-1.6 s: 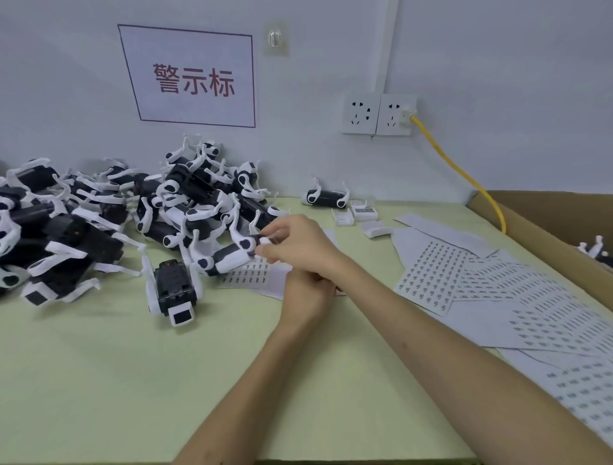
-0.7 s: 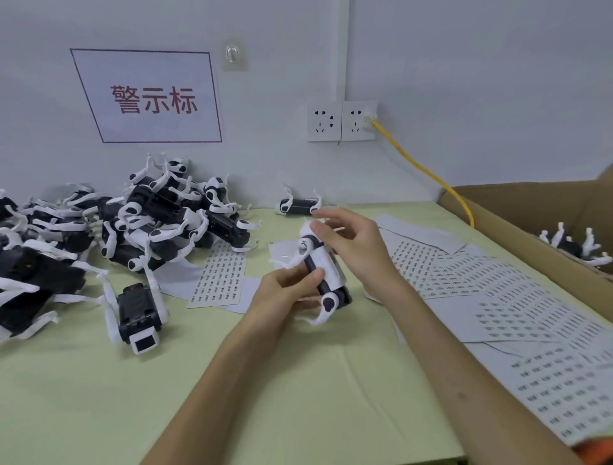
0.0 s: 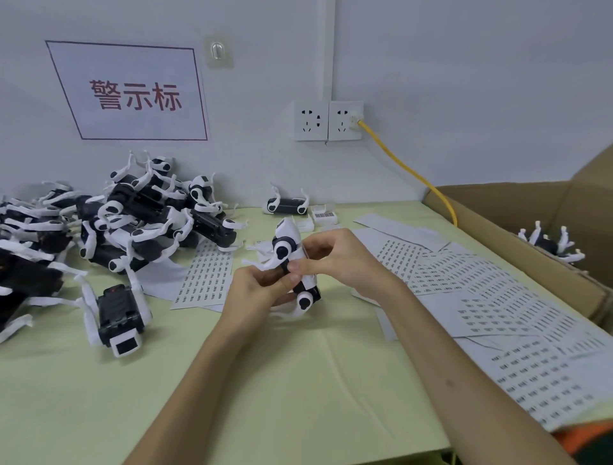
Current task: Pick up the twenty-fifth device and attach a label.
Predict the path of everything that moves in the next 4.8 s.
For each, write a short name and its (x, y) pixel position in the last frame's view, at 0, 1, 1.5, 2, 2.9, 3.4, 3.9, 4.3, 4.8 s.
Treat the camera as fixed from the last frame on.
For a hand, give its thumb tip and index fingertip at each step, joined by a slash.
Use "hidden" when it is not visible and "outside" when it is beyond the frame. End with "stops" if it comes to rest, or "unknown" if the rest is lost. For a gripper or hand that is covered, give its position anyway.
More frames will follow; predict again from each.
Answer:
black and white robot dog toy: (296, 267) (281, 263) (240, 246) (230, 248) (256, 261) (246, 260) stops
white plastic cover: (307, 272) (310, 244) (319, 210) (337, 207) stops
partly used label sheet: (265, 251) (265, 251) (265, 251) (282, 280) (278, 253) (279, 264) (286, 280) (288, 278) (286, 283)
left hand: (296, 276)/(303, 273) (283, 269)/(287, 264) (244, 241)/(250, 242) (220, 239)/(237, 242) (278, 267)/(287, 263) (269, 259)/(276, 265) (284, 264)/(278, 257) (281, 260)/(277, 259) (280, 269)/(275, 261)
right hand: (287, 266)/(290, 257) (298, 255)/(303, 247) (318, 231)/(314, 221) (288, 298)/(298, 255) (291, 263)/(277, 221) (274, 256)/(272, 247) (279, 262)/(288, 262) (285, 258)/(284, 263) (279, 267)/(282, 268)

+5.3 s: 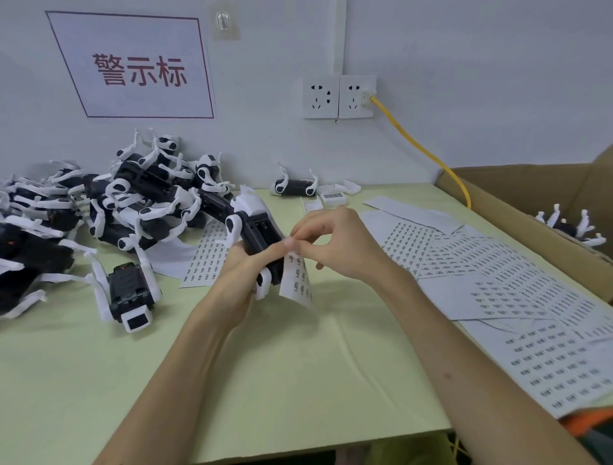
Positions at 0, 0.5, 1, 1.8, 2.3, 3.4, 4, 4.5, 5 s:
black and white robot dog toy: (261, 238) (252, 233) (246, 238) (233, 233) (230, 230) (245, 223) (220, 219) (227, 211) (230, 209)
partly used label sheet: (293, 264) (290, 266) (290, 266) (270, 292) stops
small white warning sticker: hidden hidden (309, 217) (284, 228) (277, 222) (291, 222) (282, 205) (251, 213) (249, 213)
left hand: (296, 242)/(288, 241) (289, 248)/(281, 238) (282, 230)/(271, 240) (232, 211)/(255, 216) (220, 209)/(249, 210) (257, 212)/(276, 215) (213, 210)/(231, 206) (231, 213)/(252, 215) (246, 214)/(266, 221)
right hand: (293, 244)/(294, 249) (301, 239)/(297, 242) (314, 220)/(312, 228) (292, 223)/(289, 227) (300, 224)/(281, 220) (290, 224)/(291, 227) (306, 201)/(280, 212) (275, 227)/(247, 221) (269, 232)/(244, 219)

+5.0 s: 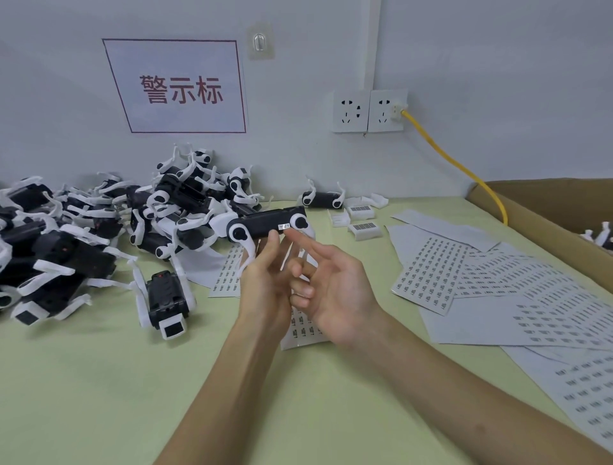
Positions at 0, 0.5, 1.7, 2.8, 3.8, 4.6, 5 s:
black and white robot dog toy: (265, 222) (265, 224) (266, 226) (249, 229) (264, 222) (272, 223) (281, 224)
small white warning sticker: (284, 227) (282, 229) (286, 229) (266, 230) hidden hidden hidden
left hand: (280, 227)/(301, 235) (285, 230)/(298, 237) (287, 234)/(283, 240) (264, 232)/(266, 235) (279, 224)/(282, 241) (286, 229)/(292, 233) (292, 236)/(296, 234)
right hand: (304, 246)/(278, 233) (303, 247)/(276, 233) (308, 244)/(280, 236) (314, 249)/(301, 241) (298, 245)/(305, 222) (301, 239)/(307, 222) (296, 241)/(313, 228)

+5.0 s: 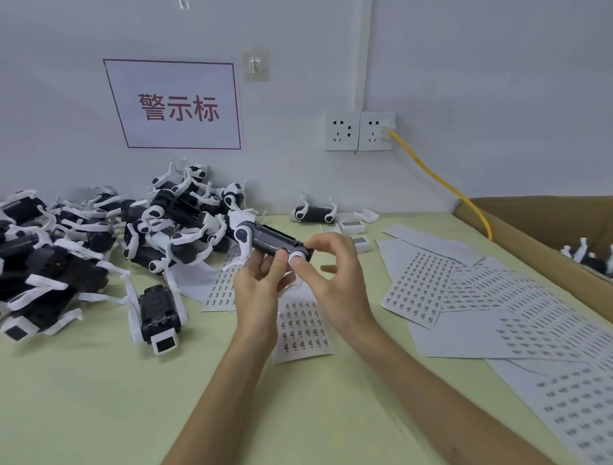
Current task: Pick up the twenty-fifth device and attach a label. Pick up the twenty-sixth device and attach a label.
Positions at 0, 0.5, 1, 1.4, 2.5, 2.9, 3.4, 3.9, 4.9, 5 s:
black and white robot dog toy: (273, 242) (286, 240) (492, 227) (566, 240) hidden hidden hidden hidden hidden hidden
black and white robot dog toy: (158, 314) (158, 314) (158, 314) (158, 314) (289, 230) (350, 286) (274, 248) (265, 252) (269, 267) (268, 267)
partly used label sheet: (299, 319) (299, 319) (299, 319) (299, 319) (299, 319) (299, 319) (299, 319) (310, 310) (319, 267) (320, 264)
left hand: (284, 251)/(288, 250) (288, 255)/(301, 247) (323, 301)/(336, 299) (324, 308)/(336, 307) (313, 289)/(328, 284) (320, 254)/(345, 284) (273, 243)/(285, 249) (261, 243)/(274, 254) (293, 254)/(296, 244) (290, 254)/(296, 241)
right hand: (288, 257)/(304, 245) (305, 246)/(305, 247) (500, 231)/(482, 235) (439, 230)/(425, 226) (319, 206)/(303, 209) (345, 231)/(341, 259) (329, 248)/(327, 252) (295, 308)/(305, 280) (315, 257)/(310, 250) (307, 263)/(309, 248)

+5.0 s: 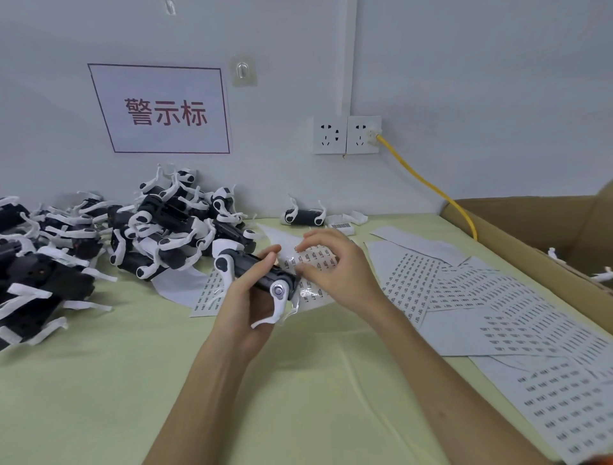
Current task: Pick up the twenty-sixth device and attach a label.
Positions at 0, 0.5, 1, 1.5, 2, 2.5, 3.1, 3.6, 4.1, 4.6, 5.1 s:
partly used label sheet: (306, 268) (310, 270) (306, 281) (301, 285) (301, 285) (293, 290) (288, 300) stops
small white warning sticker: hidden hidden hidden hidden (300, 254) (315, 242) (301, 257) (300, 260) (300, 259) (307, 247) (289, 238)
left hand: (278, 258)/(284, 245) (293, 262)/(293, 247) (293, 264)/(292, 253) (295, 264)/(290, 256) (291, 263)/(290, 256) (288, 261)/(279, 261) (264, 249)/(274, 258) (261, 248)/(272, 257) (264, 249)/(282, 256) (248, 241)/(273, 253) (247, 244)/(269, 254)
right hand: (296, 266)/(298, 252) (297, 258)/(303, 247) (299, 259)/(303, 261) (306, 256)/(303, 259) (306, 257)/(302, 258) (324, 245)/(320, 249) (307, 256)/(305, 251) (308, 263)/(297, 252) (303, 255)/(302, 261) (309, 247)/(310, 252) (279, 260)/(288, 241)

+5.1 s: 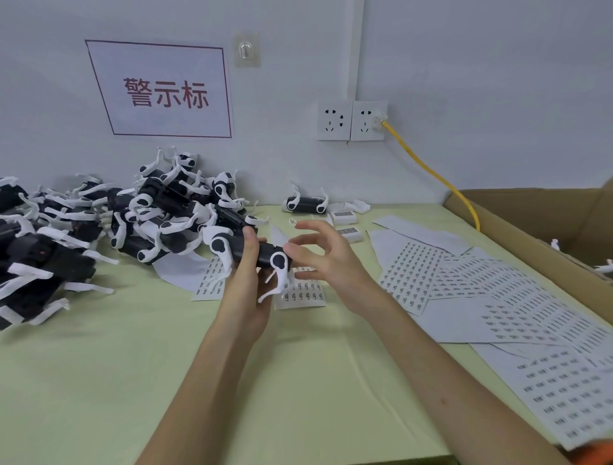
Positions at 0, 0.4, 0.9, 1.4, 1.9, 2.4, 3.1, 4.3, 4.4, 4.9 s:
black and white robot dog toy: (250, 250) (260, 240) (256, 233) (250, 232) (244, 236) (245, 236) (248, 236) (271, 235) stops
small white warning sticker: (293, 222) (308, 208) (297, 221) (269, 239) (264, 240) (263, 241) (264, 238) (289, 243) stops
left hand: (251, 228)/(272, 240) (271, 232)/(290, 239) (263, 235)/(268, 227) (272, 242)/(261, 230) (268, 242)/(257, 233) (267, 244)/(257, 237) (266, 242)/(265, 231) (291, 251)/(288, 246) stops
right hand: (282, 245)/(292, 226) (286, 241)/(305, 212) (315, 217)/(300, 226) (279, 248)/(271, 244) (274, 253)/(265, 243) (274, 254)/(265, 243) (285, 243)/(281, 222) (295, 242)/(299, 246) stops

